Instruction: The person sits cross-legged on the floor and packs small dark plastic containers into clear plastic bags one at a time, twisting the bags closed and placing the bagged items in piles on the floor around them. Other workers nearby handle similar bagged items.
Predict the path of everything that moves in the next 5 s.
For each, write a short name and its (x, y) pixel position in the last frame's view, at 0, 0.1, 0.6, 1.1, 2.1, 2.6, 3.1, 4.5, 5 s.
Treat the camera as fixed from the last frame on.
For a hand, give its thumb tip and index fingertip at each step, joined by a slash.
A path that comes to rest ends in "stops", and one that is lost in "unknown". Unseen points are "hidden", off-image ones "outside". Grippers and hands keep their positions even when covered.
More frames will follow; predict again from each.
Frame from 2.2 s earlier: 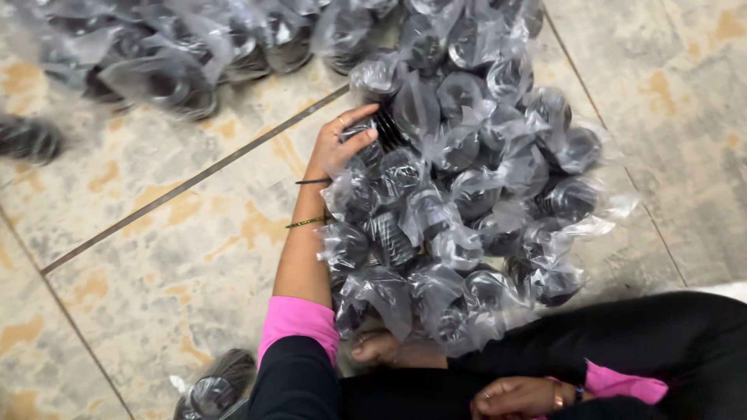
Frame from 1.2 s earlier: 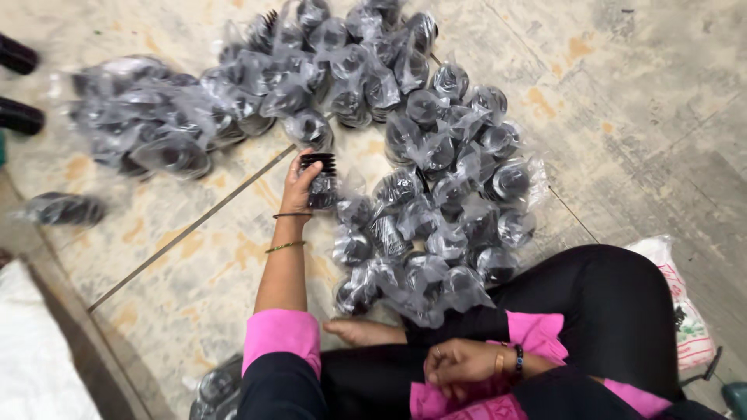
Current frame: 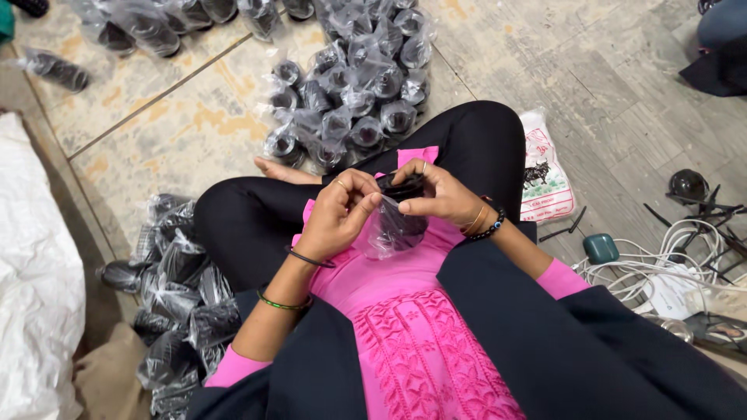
bagged stack of dark containers: (399, 213) (397, 215) (382, 242) (394, 236) (373, 234) (371, 219) (378, 221) (387, 176) (380, 180)
left hand: (378, 197)/(369, 198) (374, 203)/(364, 204) (371, 217)/(360, 212) (356, 254)/(356, 245) (348, 221)/(354, 220) (357, 220)/(348, 206) (361, 204)/(356, 207) (381, 200)/(361, 172) (349, 185)/(376, 169)
right hand: (402, 210)/(396, 186) (400, 221)/(393, 195) (385, 252)/(364, 222) (395, 245)/(378, 233) (379, 262)/(366, 235) (384, 242)/(369, 228) (383, 248)/(382, 228) (392, 191)/(403, 150) (379, 206)/(385, 153)

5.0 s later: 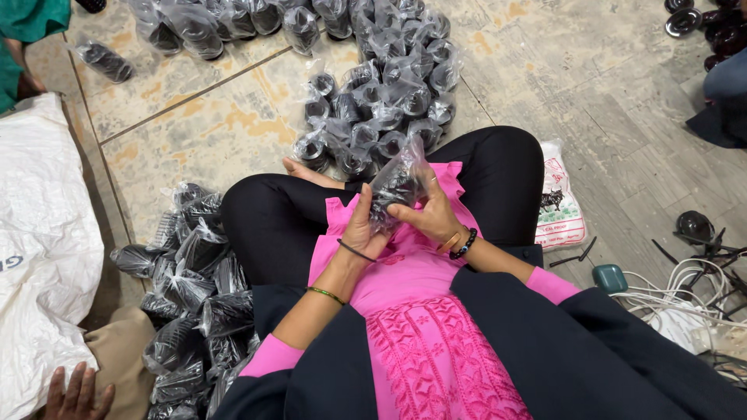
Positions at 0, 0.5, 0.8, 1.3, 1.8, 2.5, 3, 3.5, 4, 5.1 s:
bagged stack of dark containers: (396, 187) (390, 227) (392, 231) (395, 235) (382, 225) (396, 231) (405, 237) (395, 232) (380, 229) (376, 212)
left hand: (367, 188)/(392, 178) (381, 222)/(383, 209) (364, 214)/(367, 208) (373, 231)/(375, 225) (372, 190)/(364, 209) (405, 228)/(386, 228) (394, 213)/(381, 214) (391, 218)/(376, 222) (371, 209)/(361, 215) (364, 203)/(355, 210)
right hand: (392, 210)/(404, 162) (396, 255)/(383, 220) (419, 242)/(417, 226) (424, 238)/(424, 232) (424, 208)/(427, 203) (398, 213)/(402, 207) (399, 224)/(388, 200) (396, 218)/(386, 214) (378, 214)/(380, 213) (375, 205)/(372, 196)

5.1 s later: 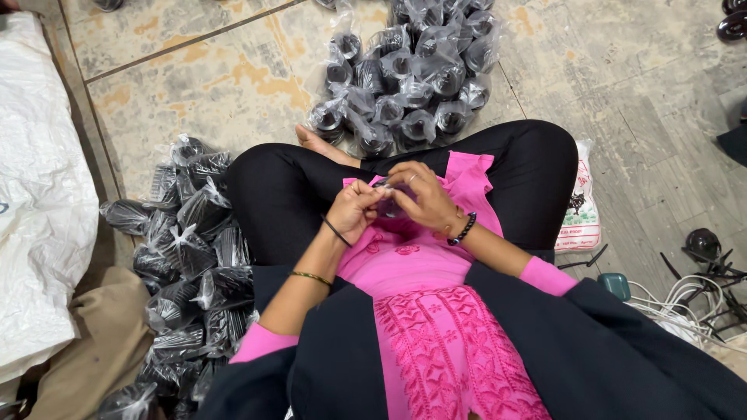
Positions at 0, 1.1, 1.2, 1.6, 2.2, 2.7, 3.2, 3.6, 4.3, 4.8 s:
bagged stack of dark containers: (392, 201) (391, 202) (392, 202) (403, 222) (394, 208) (395, 207) (391, 211) (389, 197) (188, 243) (188, 243)
left hand: (379, 188)/(369, 194) (383, 179)/(387, 185) (389, 184)/(396, 186) (402, 201)/(402, 198) (388, 199)/(388, 197) (391, 200)/(392, 195) (380, 197)/(385, 196) (376, 199)/(371, 200) (346, 190)/(347, 182) (398, 160)/(391, 158)
right hand: (394, 195)/(392, 186) (392, 211)/(401, 204) (396, 201)/(403, 192) (404, 187)/(412, 187) (397, 202)/(401, 195) (400, 199)/(401, 196) (397, 200)/(392, 194) (400, 191)/(403, 189) (402, 145)/(405, 118) (391, 116)/(409, 132)

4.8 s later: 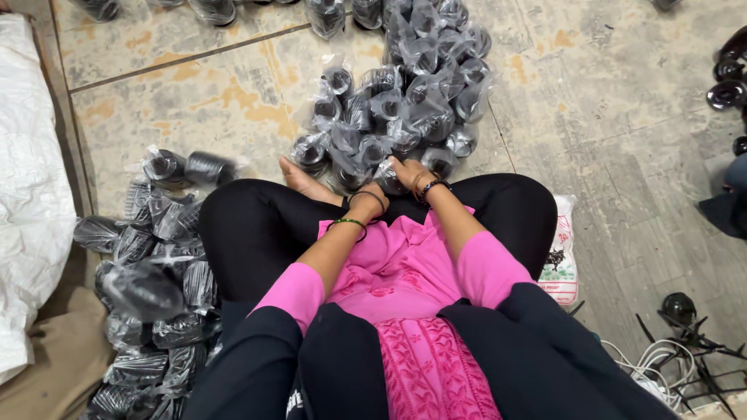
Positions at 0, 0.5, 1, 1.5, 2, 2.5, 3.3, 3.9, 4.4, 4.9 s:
bagged stack of dark containers: (394, 175) (402, 187) (394, 257) (389, 269) (373, 309) (366, 281) (362, 277) (368, 273) (364, 280) (373, 259)
left hand: (385, 196)/(379, 192) (383, 195)/(378, 179) (374, 221)/(372, 222) (347, 226)/(354, 234) (346, 327)/(337, 306) (335, 260)/(343, 252) (339, 268)/(347, 261) (351, 261)/(334, 260) (367, 244)/(359, 256) (375, 261)/(358, 263)
right hand: (381, 152)/(399, 166) (412, 166)/(398, 170) (389, 240)/(383, 209) (393, 270)/(382, 224) (381, 330)/(379, 287) (374, 306)/(365, 278) (383, 279)/(393, 264) (400, 259)/(404, 253) (372, 283)/(368, 280) (382, 249)/(385, 245)

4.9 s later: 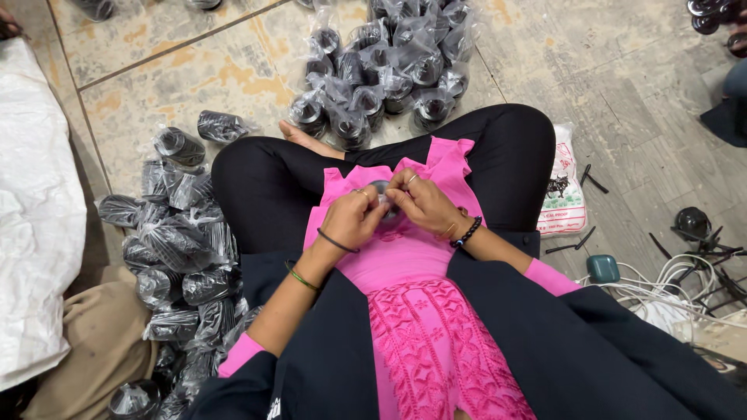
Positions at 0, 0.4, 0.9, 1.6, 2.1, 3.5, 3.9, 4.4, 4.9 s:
bagged stack of dark containers: (383, 201) (381, 207) (382, 195) (382, 198) (375, 179) (381, 198) (378, 198) (379, 191) (375, 176)
left hand: (385, 208)/(369, 211) (378, 200)/(369, 206) (374, 197)/(365, 200) (376, 184)/(365, 188) (365, 179)/(354, 185) (372, 181)/(367, 187) (371, 180)/(362, 182) (373, 175)/(365, 180) (367, 169)/(357, 174)
right hand: (390, 194)/(393, 191) (385, 206)/(388, 202) (386, 203)/(390, 198) (381, 187)/(381, 181) (390, 171)/(394, 169) (380, 184)/(380, 177) (382, 192)/(380, 182) (384, 180)/(385, 175) (384, 170)/(389, 168)

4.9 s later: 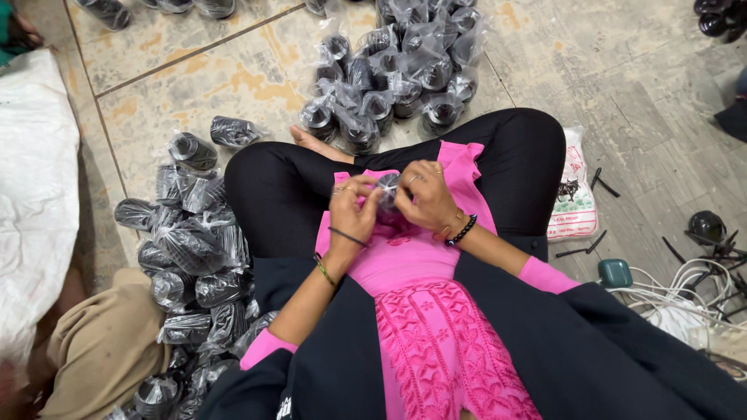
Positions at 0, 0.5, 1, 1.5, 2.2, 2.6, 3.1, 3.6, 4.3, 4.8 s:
bagged stack of dark containers: (389, 196) (160, 253) stops
bagged stack of dark containers: (360, 133) (360, 133) (364, 143) (365, 168) (390, 198) (388, 216) (385, 218) (386, 216) (384, 215) (371, 206)
left hand: (380, 189)/(370, 194) (160, 252)/(147, 262) (347, 123)/(358, 122) (354, 149)/(362, 148) (363, 175)/(359, 169) (375, 190)/(372, 191) (367, 196)/(365, 193) (358, 202)/(365, 200) (371, 209)/(358, 207) (350, 181)/(356, 192)
right hand: (398, 190)/(403, 188) (388, 145)/(392, 148) (374, 135)/(379, 138) (358, 145)/(358, 143) (392, 223)/(386, 181) (392, 239)/(382, 214) (407, 217)/(406, 210) (413, 223)/(409, 213) (421, 199)/(420, 194) (400, 229)/(392, 221)

